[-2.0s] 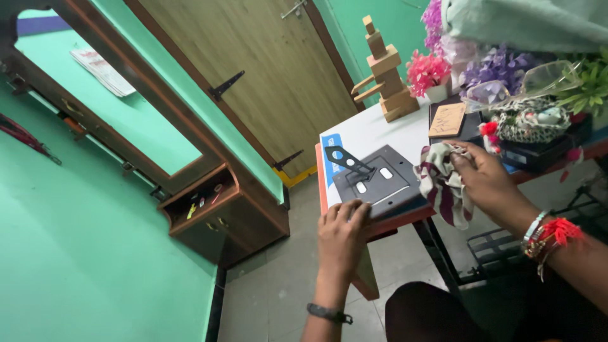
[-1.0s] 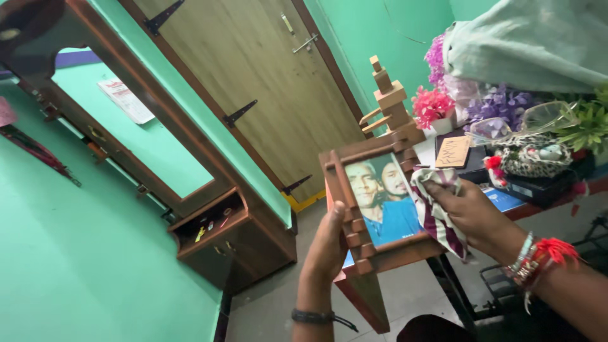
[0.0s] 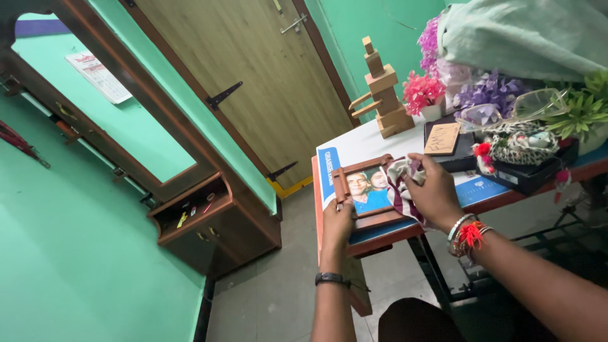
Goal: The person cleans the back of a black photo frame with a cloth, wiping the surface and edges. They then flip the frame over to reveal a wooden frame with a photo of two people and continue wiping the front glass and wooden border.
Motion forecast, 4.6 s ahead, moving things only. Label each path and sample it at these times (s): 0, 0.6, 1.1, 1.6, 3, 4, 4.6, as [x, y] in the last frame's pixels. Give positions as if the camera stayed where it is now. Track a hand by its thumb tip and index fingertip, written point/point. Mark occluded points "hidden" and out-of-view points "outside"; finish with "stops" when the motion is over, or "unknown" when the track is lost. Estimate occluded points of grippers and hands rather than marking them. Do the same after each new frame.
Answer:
wooden photo frame with black back: [371, 193] [361, 199] [372, 192] [373, 196] [354, 181] [359, 174] [361, 178]
white and maroon cloth: [403, 186] [367, 182] [371, 214] [364, 192] [396, 170] [407, 177] [410, 166]
left hand: [350, 200]/[351, 201] [350, 203]/[347, 204] [345, 199]/[351, 202] [348, 200]/[355, 207] [353, 202]/[328, 197] [363, 201]/[340, 198] [367, 201]/[345, 202]
right hand: [404, 177]/[409, 157] [370, 194]/[369, 173] [372, 218]/[370, 212] [361, 198]/[361, 195] [384, 181]/[392, 168] [387, 189]/[398, 173] [414, 172]/[410, 151]

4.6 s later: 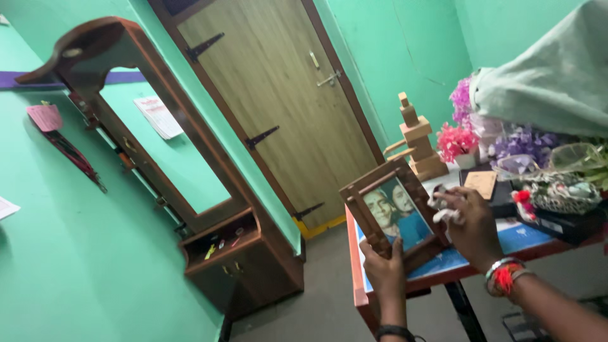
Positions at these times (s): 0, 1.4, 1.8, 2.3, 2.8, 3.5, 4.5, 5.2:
wooden photo frame with black back: [395, 215] [390, 219] [391, 218] [391, 218] [392, 220] [385, 219] [411, 229] [419, 230]
white and maroon cloth: [445, 206] [484, 229] [477, 227] [478, 227] [399, 204] [386, 209] [499, 291] [499, 287]
left hand: [400, 237]/[378, 236] [398, 241]/[378, 240] [398, 240]/[378, 240] [399, 241]/[378, 241] [403, 241]/[380, 238] [397, 243]/[376, 239] [394, 231]/[392, 231] [400, 232]/[388, 244]
right hand: [448, 212]/[444, 192] [420, 227]/[406, 200] [415, 220]/[411, 204] [415, 221]/[411, 204] [400, 196]/[406, 180] [391, 223]/[373, 208] [488, 301]/[486, 293] [503, 289]/[489, 288]

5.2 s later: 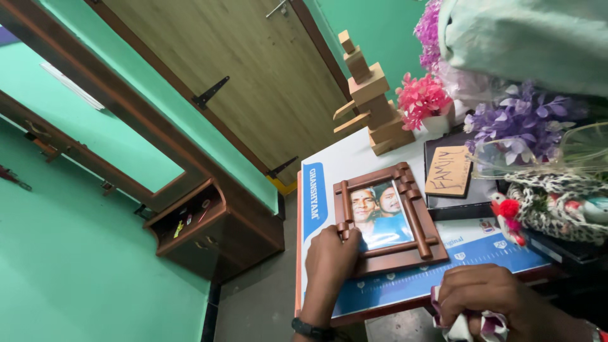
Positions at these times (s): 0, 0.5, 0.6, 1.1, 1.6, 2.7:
wooden photo frame with black back: [382, 218] [392, 211] [392, 210] [399, 219] stops
white and maroon cloth: [467, 323] [464, 321] [464, 323] [474, 331] [461, 330] outside
small wooden FAMILY plaque: [448, 171] [448, 171] [448, 171] [466, 173] [430, 154] [458, 182]
left hand: [354, 231]/[342, 243] [369, 223]/[346, 237] [370, 224]/[345, 237] [480, 175]/[438, 183] [432, 170]/[420, 174] [453, 174]/[436, 182]
right hand: [472, 326]/[453, 325] [451, 320]/[443, 316] [449, 320]/[442, 316] [458, 339]/[451, 321] [459, 326]/[433, 309] outside

